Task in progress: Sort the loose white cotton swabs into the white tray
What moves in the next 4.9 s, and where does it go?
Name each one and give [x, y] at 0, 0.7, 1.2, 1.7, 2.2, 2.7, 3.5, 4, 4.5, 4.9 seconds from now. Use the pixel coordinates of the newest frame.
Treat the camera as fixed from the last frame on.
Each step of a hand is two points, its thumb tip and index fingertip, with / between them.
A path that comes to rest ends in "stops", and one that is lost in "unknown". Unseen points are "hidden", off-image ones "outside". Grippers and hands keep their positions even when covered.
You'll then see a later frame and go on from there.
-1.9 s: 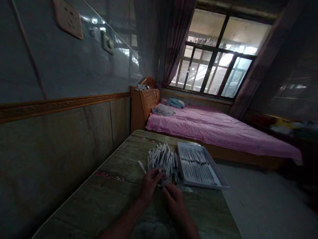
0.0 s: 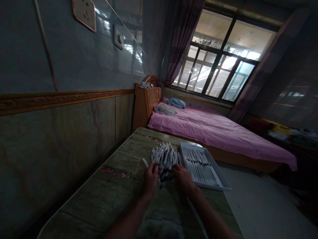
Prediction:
white pen-like stick: [156, 164] [160, 167] [157, 166] [158, 166] [159, 168] [159, 168] [160, 165] [161, 166] [164, 170] [164, 171]
left hand: [158, 166]/[160, 165] [165, 166]/[166, 170] [162, 164]/[161, 166] [164, 165]/[162, 167] [160, 164]/[158, 167] [163, 166]/[162, 168] [157, 163]/[158, 164] [163, 165]/[161, 165] [170, 171]/[167, 170] [170, 172]/[167, 171]
right hand: [174, 175]/[169, 174] [178, 181]/[175, 174] [173, 178]/[170, 176] [177, 177]/[174, 176] [188, 175]/[186, 175] [182, 177]/[182, 176] [163, 187]/[161, 188] [170, 181]/[168, 181] [177, 177]/[175, 177] [176, 176]/[175, 175]

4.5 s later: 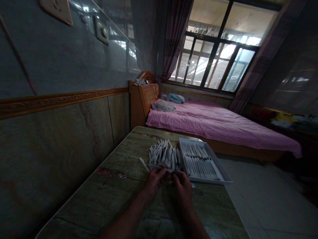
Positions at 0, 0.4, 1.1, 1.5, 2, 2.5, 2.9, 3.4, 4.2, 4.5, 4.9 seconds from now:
right hand: [174, 174]/[173, 174] [174, 174]/[173, 173] [175, 175]/[174, 172] [175, 176]/[174, 174] [174, 176]/[173, 173] [175, 174]/[174, 172] [174, 175]/[173, 172] [173, 175]/[171, 175] [175, 176]/[172, 181] stops

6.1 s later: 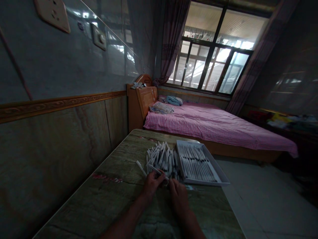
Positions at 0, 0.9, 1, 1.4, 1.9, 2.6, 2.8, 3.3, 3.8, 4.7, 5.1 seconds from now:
white pen-like stick: [159, 172] [160, 171] [168, 167] [210, 155] [207, 155] hidden hidden hidden hidden hidden hidden
white pen-like stick: [142, 169] [142, 169] [142, 169] [142, 169] [142, 169] [142, 169] [142, 169] [139, 168] [140, 168] [140, 170] [137, 164]
left hand: [167, 174]/[163, 174] [168, 175]/[164, 173] [168, 174]/[165, 173] [164, 169]/[161, 171] [163, 171]/[160, 172] [163, 173]/[163, 173] [149, 166]/[150, 165] [142, 171]/[143, 166] [144, 174]/[143, 168] [143, 169]/[142, 166] [138, 165]/[138, 163]
right hand: [170, 181]/[167, 188] [171, 178]/[173, 187] [178, 173]/[179, 180] [216, 159]/[215, 164] [210, 156]/[210, 160] [176, 189]/[170, 184] [170, 188]/[165, 186] [164, 190]/[162, 191] [160, 196]/[160, 196] [160, 198]/[160, 200] [171, 184]/[167, 185]

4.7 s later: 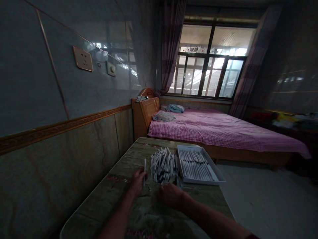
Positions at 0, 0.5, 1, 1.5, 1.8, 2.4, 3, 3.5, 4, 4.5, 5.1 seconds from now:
white pen-like stick: [145, 171] [142, 166] [140, 172] [145, 169] [148, 170] [153, 172] [145, 167] [148, 168] [153, 171] stops
left hand: [147, 171]/[146, 168] [143, 168]/[142, 166] [139, 173]/[139, 169] [145, 169]/[145, 167] [148, 170]/[147, 169] [153, 171]/[153, 170] [146, 168]/[145, 166] [149, 167]/[148, 168] [155, 169]/[153, 170] stops
right hand: [162, 195]/[162, 197] [169, 180]/[167, 181] unknown

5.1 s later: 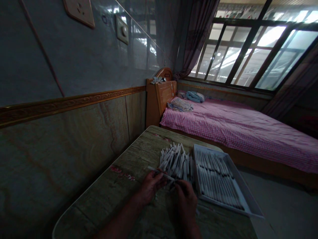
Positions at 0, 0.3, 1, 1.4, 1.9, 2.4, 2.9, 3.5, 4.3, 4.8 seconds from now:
white pen-like stick: [162, 174] [162, 174] [162, 175] [162, 175] [162, 174] [161, 174] [161, 175] [161, 175] [161, 173] [243, 188]
right hand: [177, 185]/[176, 183] [177, 185]/[175, 184] [179, 187]/[174, 189] [176, 187]/[174, 186] [177, 185]/[173, 187] [178, 185]/[173, 186] [176, 185]/[173, 189] [176, 188]/[171, 194] [174, 187]/[169, 187] [248, 198]/[247, 201]

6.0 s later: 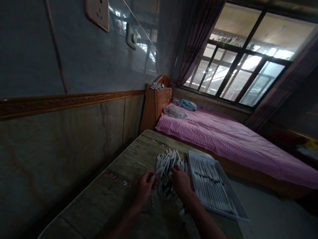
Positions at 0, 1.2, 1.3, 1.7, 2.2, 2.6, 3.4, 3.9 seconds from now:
white pen-like stick: [170, 173] [157, 177] [156, 176] [155, 175] [153, 174] [153, 174] [157, 177] [159, 180]
thin pen refill: hidden hidden hidden hidden hidden [177, 180] [180, 186] [179, 189]
right hand: [170, 177]/[169, 172] [172, 187]/[170, 184] [174, 183]/[170, 180] [172, 175]/[168, 176] [179, 178]/[175, 174] [186, 182]/[183, 181] [186, 190]/[182, 187] [182, 195]/[181, 189]

